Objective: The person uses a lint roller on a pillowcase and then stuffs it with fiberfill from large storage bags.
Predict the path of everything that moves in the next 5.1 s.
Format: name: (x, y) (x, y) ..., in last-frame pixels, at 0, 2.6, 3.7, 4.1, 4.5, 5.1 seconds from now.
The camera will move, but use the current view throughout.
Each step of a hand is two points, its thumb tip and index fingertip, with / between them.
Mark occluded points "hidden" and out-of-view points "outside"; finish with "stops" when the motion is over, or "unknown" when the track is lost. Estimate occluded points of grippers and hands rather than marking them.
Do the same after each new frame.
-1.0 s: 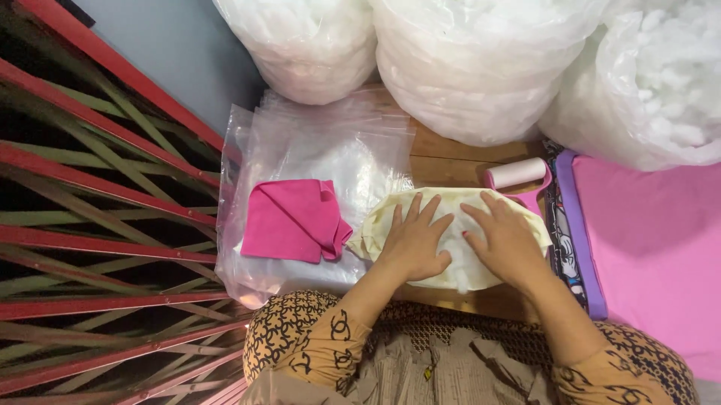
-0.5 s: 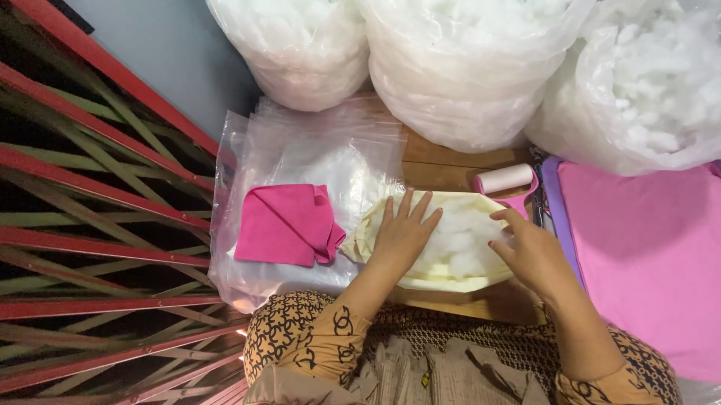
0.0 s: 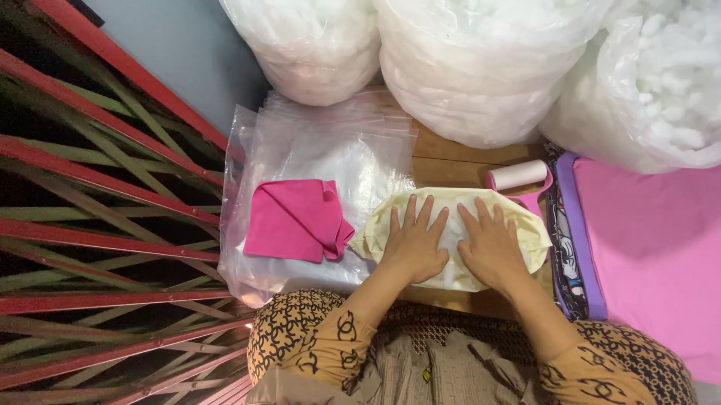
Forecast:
small white fiberfill tuft: hidden outside (483, 220) (498, 208) (507, 208) (464, 220)
left hand: (442, 250)/(442, 212) outside (475, 239)/(481, 211) (470, 233)/(470, 195) (450, 225)/(459, 210) (450, 223)/(452, 200)
right hand: (462, 243)/(462, 208) outside (496, 215)/(497, 213) (524, 216)/(520, 203) (546, 211)/(535, 201) (495, 231)/(488, 216)

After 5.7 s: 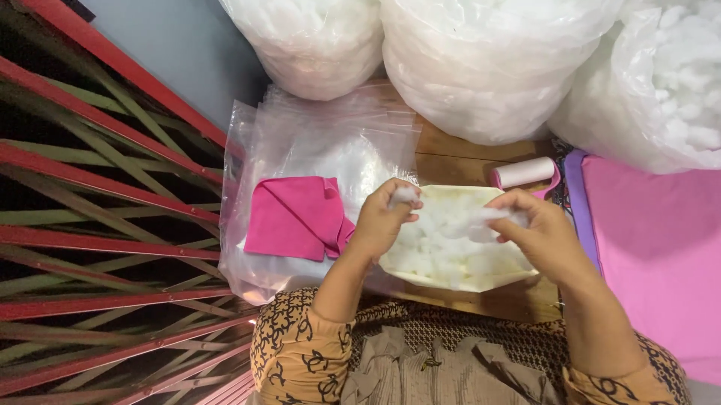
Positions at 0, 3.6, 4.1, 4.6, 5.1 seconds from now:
large white fiberfill clump: hidden outside outside outside (456, 177)
left hand: (414, 207)/(421, 193) outside outside outside (431, 157)/(461, 167)

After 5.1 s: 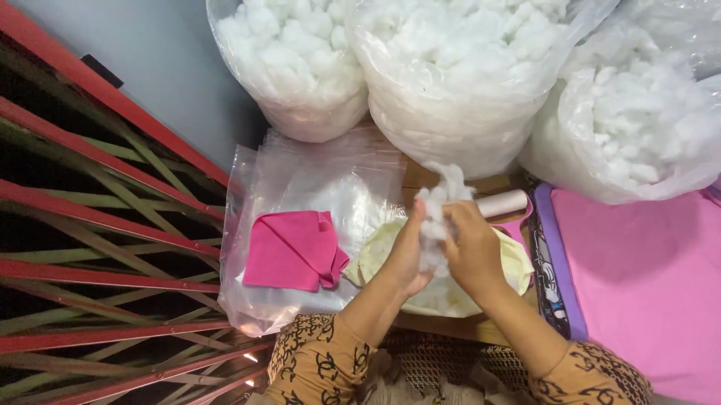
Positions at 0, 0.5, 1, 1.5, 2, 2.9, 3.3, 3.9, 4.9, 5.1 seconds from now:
large white fiberfill clump: (439, 214) (449, 237) (445, 238) (420, 246) (416, 243) (443, 246) (457, 247) (452, 249) (439, 246) (446, 245)
left hand: (417, 196)/(445, 203) (450, 240)/(443, 224) (417, 245)/(419, 216) (408, 247)/(415, 218) (404, 243)/(408, 219) (430, 261)/(437, 232) (428, 252)/(425, 225) (418, 241)/(415, 238) (422, 236)/(420, 210) (414, 226)/(409, 211)
right hand: (440, 219)/(441, 215) (473, 239)/(457, 213) (491, 231)/(490, 214) (455, 258)/(448, 243) (430, 281)/(435, 255) (438, 255)/(439, 226) (498, 231)/(497, 223) (483, 237)/(484, 205) (470, 246)/(462, 241) (495, 246)/(489, 246)

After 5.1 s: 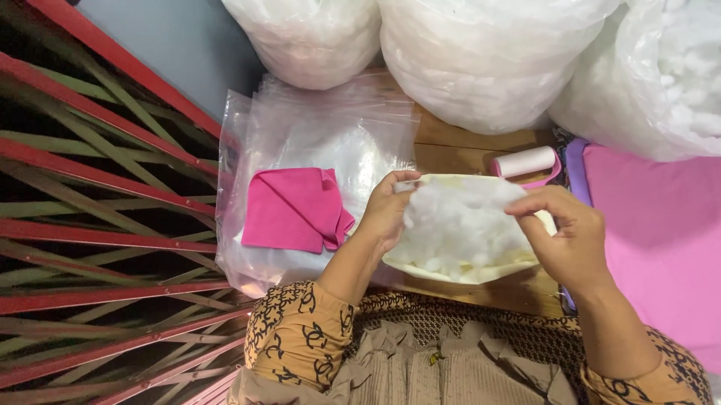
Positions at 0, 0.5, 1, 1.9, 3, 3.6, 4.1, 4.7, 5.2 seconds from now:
large white fiberfill clump: (456, 211) (435, 205) (447, 209) hidden hidden hidden hidden hidden hidden
left hand: (421, 191)/(416, 175) (418, 183)/(414, 168) (422, 184)/(415, 171) (437, 233)/(443, 201) (448, 238)/(441, 228) (435, 231)/(431, 202) (472, 291)/(471, 260) (423, 205)/(419, 193) (432, 221)/(421, 199)
right hand: (513, 212)/(507, 212) (473, 215)/(485, 197) (487, 214)/(479, 194) (447, 228)/(451, 195) (499, 257)/(495, 253) (454, 222)/(463, 202) (463, 212)/(464, 189) (458, 214)/(459, 184) (450, 219)/(458, 193)

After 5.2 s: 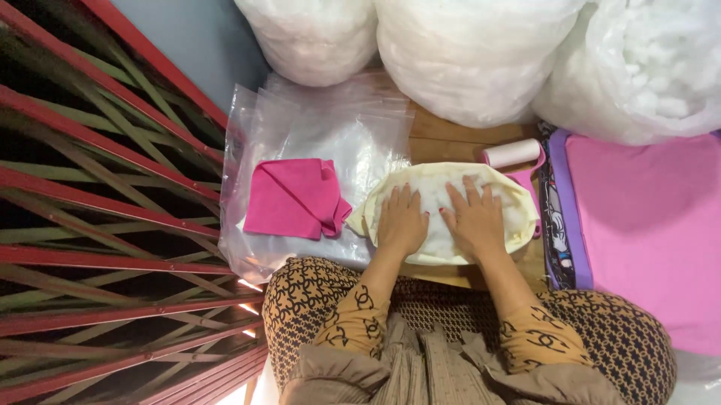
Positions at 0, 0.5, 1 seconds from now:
left hand: (425, 212)/(414, 191) (443, 233)/(432, 187) (442, 249)/(444, 188)
right hand: (442, 210)/(449, 185) (443, 208)/(453, 179) (473, 194)/(485, 167)

